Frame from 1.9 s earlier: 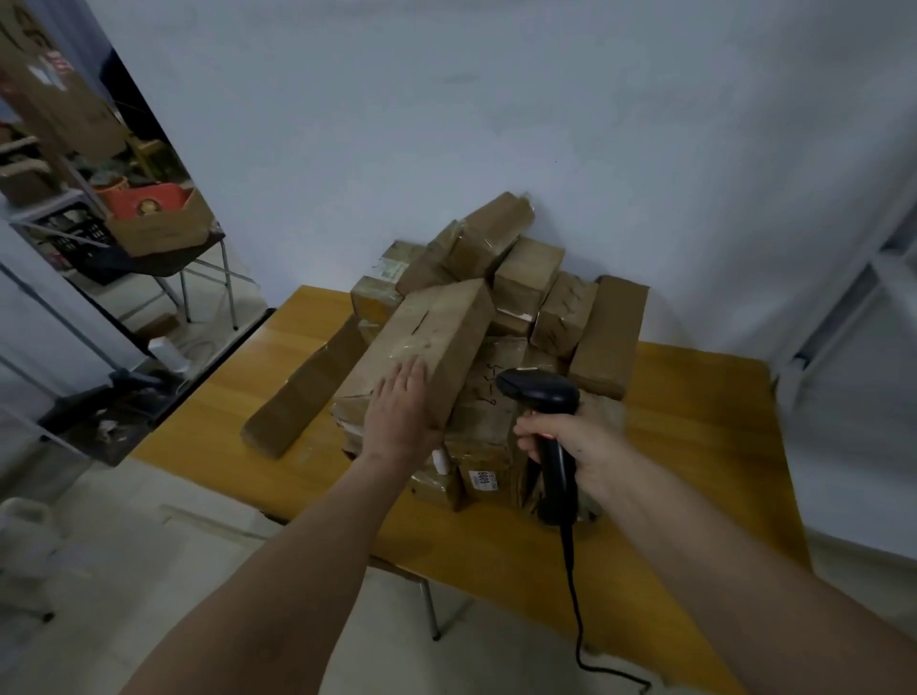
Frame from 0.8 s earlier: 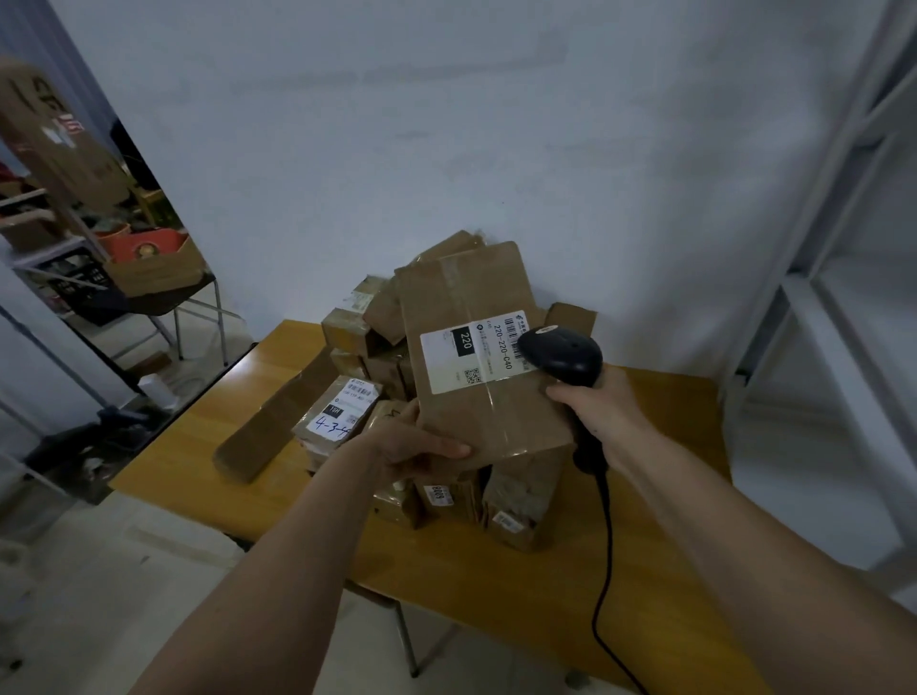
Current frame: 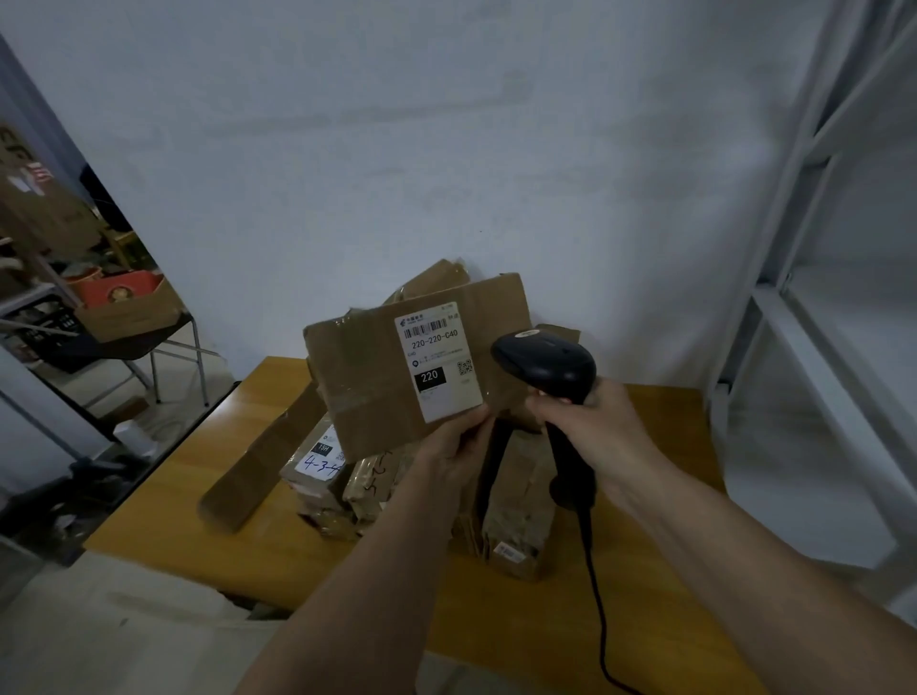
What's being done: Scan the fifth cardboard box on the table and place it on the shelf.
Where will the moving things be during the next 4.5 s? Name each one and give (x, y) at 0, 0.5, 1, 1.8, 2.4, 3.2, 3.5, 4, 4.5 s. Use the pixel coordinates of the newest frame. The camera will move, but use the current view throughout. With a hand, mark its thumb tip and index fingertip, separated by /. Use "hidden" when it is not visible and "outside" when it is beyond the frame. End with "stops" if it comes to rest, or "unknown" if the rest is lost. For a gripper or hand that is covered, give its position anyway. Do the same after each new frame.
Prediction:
black handheld barcode scanner: (560, 397) (560, 403) (627, 401) (849, 644) hidden hidden hidden hidden hidden
large flat cardboard box with white label: (423, 365) (437, 364) (533, 348) (622, 617) outside hidden hidden hidden hidden
left hand: (492, 414)/(479, 397) (502, 416)/(488, 396) (527, 381)/(490, 367) (672, 603)/(677, 533) outside unknown
right hand: (522, 400)/(522, 392) (520, 413)/(520, 407) (584, 402)/(592, 390) (787, 614)/(795, 609) outside unknown

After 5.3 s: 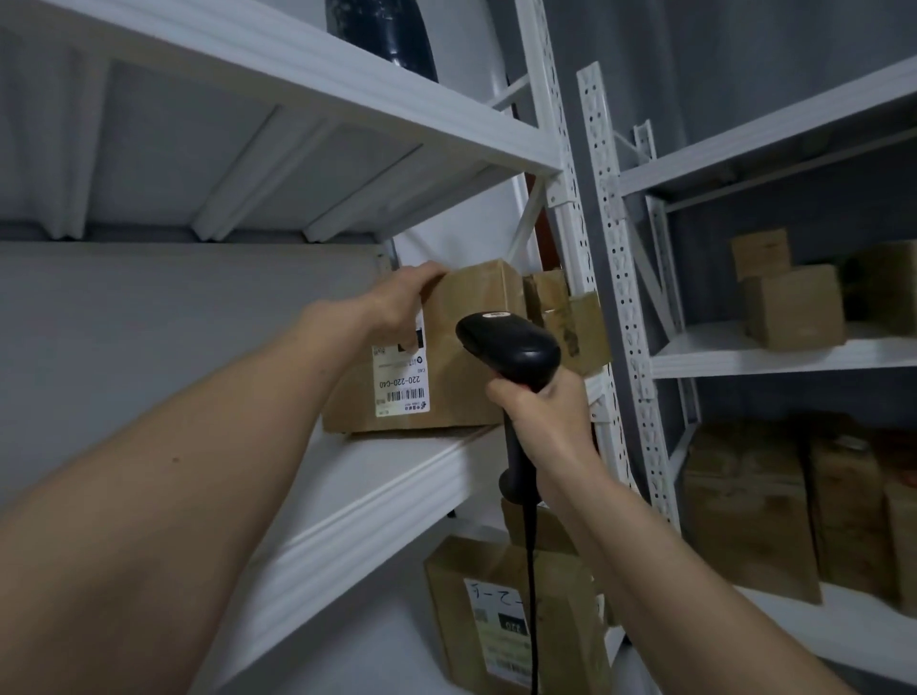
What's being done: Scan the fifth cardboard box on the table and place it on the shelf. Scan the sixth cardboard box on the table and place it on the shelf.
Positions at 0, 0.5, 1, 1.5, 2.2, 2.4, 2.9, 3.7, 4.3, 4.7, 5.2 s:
black handheld barcode scanner: (519, 384) (553, 384) (541, 416) (127, 560) hidden hidden hidden hidden hidden hidden hidden
large flat cardboard box with white label: (427, 353) (468, 340) (475, 344) (345, 410) hidden hidden hidden hidden hidden hidden hidden
left hand: (414, 352)/(446, 274) (494, 371)/(487, 270) (472, 377)/(452, 284) (71, 549)/(82, 457) unknown
right hand: (484, 388)/(493, 368) (523, 385)/(532, 372) (505, 420)/(505, 405) (21, 577)/(36, 535) unknown

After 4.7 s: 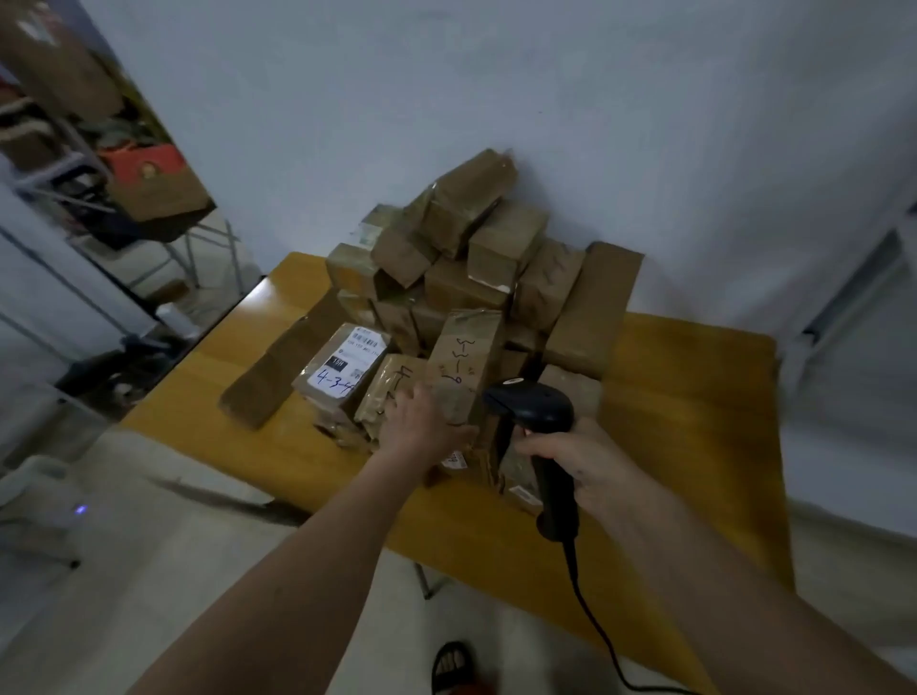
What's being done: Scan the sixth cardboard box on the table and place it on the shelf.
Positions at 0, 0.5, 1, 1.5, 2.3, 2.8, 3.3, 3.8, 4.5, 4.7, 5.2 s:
black handheld barcode scanner: (546, 440) (532, 456) (567, 462) (589, 462) (586, 450) (591, 445) (594, 461) (629, 488) outside outside hidden
small narrow taped cardboard box: (463, 365) (468, 368) (507, 437) (518, 421) (487, 414) (494, 360) (501, 355) (542, 396) outside outside hidden
left hand: (477, 432)/(419, 381) (484, 428)/(433, 376) (461, 470)/(511, 463) (509, 485)/(514, 443) (433, 359)/(461, 370) (444, 395)/(454, 370) (447, 390)/(453, 355) (493, 399)/(498, 370) outside/(908, 635) outside unknown
right hand: (509, 451)/(513, 437) (496, 448)/(509, 436) (526, 461)/(542, 449) (545, 459)/(562, 442) (560, 491)/(572, 452) (561, 466)/(564, 442) (559, 481)/(560, 462) (584, 491)/(594, 476) outside outside unknown

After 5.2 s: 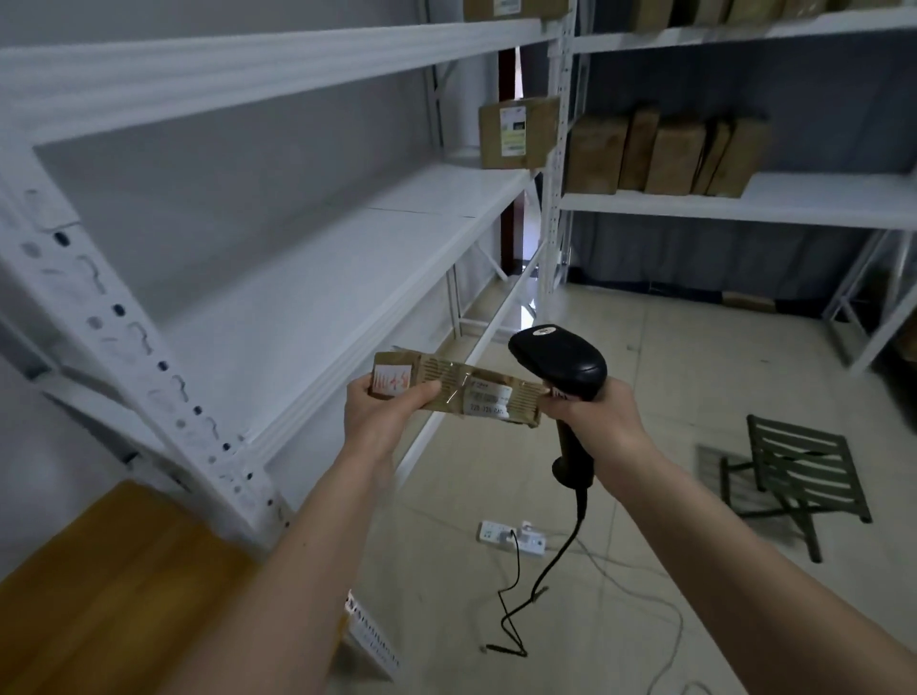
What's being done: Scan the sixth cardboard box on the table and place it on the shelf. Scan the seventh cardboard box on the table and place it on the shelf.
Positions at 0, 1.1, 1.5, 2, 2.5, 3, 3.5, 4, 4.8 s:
black handheld barcode scanner: (569, 391) (589, 154) (559, 132) (544, 139) (543, 139) (499, 164) (462, 242) (434, 398) (129, 665)
small narrow taped cardboard box: (458, 388) (541, 132) (534, 116) (529, 113) (526, 115) (529, 119) hidden hidden hidden
left hand: (440, 387)/(400, 372) (481, 148)/(473, 165) (482, 133)/(486, 144) (513, 144)/(497, 146) (502, 163)/(497, 155) (450, 192)/(460, 187) (419, 292)/(412, 299) (415, 532)/(425, 536) outside
right hand: (545, 408)/(548, 396) (573, 162)/(579, 148) (547, 139)/(550, 131) (535, 146)/(538, 136) (535, 146)/(536, 135) (494, 175)/(493, 167) (473, 258)/(463, 254) (460, 428)/(439, 425) outside

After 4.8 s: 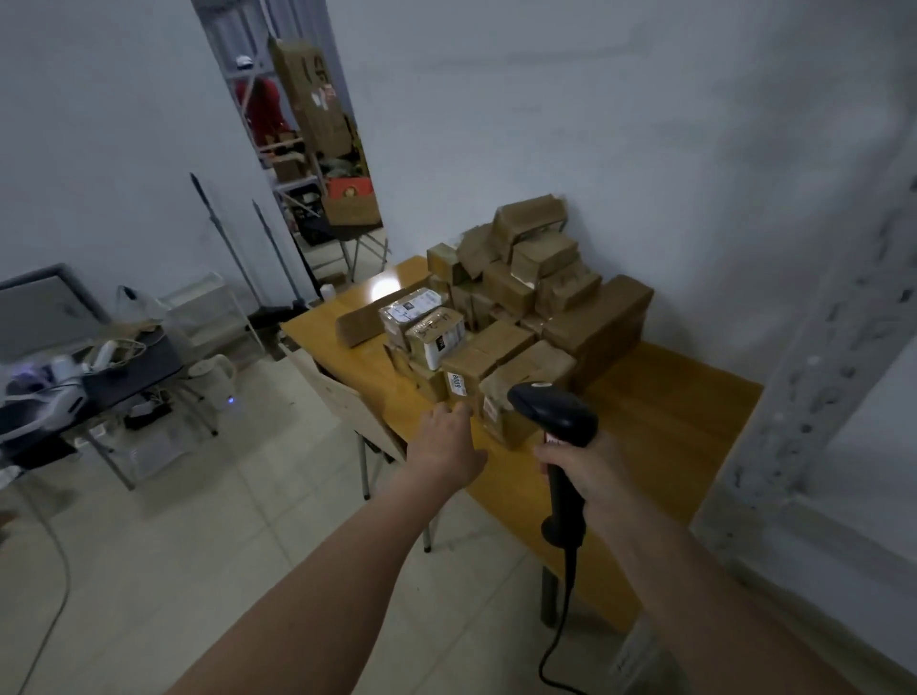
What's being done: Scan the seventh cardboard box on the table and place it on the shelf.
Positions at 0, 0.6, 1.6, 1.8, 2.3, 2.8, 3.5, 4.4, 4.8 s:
black handheld barcode scanner: (562, 446) (558, 395) (570, 448) (576, 454) (599, 468) (589, 464) (601, 432) (578, 396) (576, 398)
medium taped cardboard box with white label: (524, 381) (528, 381) (528, 458) (523, 451) (545, 455) (542, 459) (556, 405) (549, 327) (548, 324)
left hand: (485, 448)/(468, 406) (515, 412)/(492, 366) (488, 444)/(488, 437) (521, 456)/(495, 406) (537, 452)/(525, 433) (553, 455)/(522, 403) (527, 403)/(537, 387) (523, 342)/(521, 310) (522, 338)/(520, 306)
right hand: (530, 463)/(540, 453) (534, 392)/(542, 391) (546, 444)/(555, 443) (550, 449)/(559, 449) (574, 466)/(578, 465) (565, 453)/(577, 454) (577, 431)/(576, 430) (557, 406)/(555, 398) (554, 407)/(551, 403)

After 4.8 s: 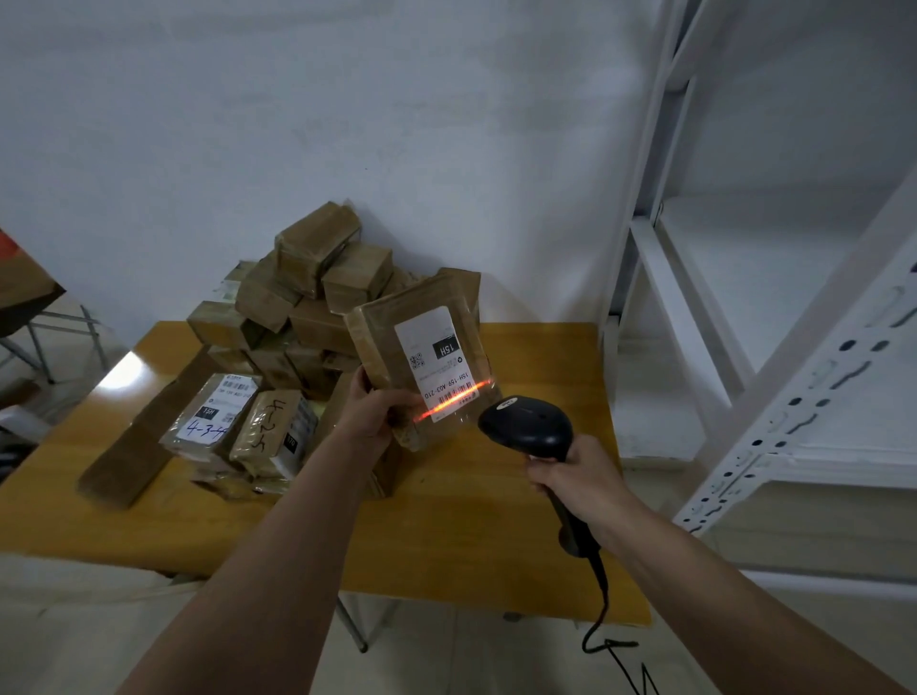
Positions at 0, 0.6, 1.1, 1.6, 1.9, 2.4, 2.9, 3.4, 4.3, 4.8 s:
black handheld barcode scanner: (545, 454) (538, 468) (601, 576) outside outside hidden hidden hidden hidden hidden
medium taped cardboard box with white label: (423, 361) (448, 400) (536, 535) outside outside hidden hidden hidden hidden hidden
left hand: (423, 402)/(391, 360) (433, 444)/(418, 385) (498, 571)/(505, 491) outside/(767, 686) outside unknown
right hand: (524, 477)/(521, 475) (515, 481)/(513, 482) (572, 579)/(576, 559) outside outside unknown

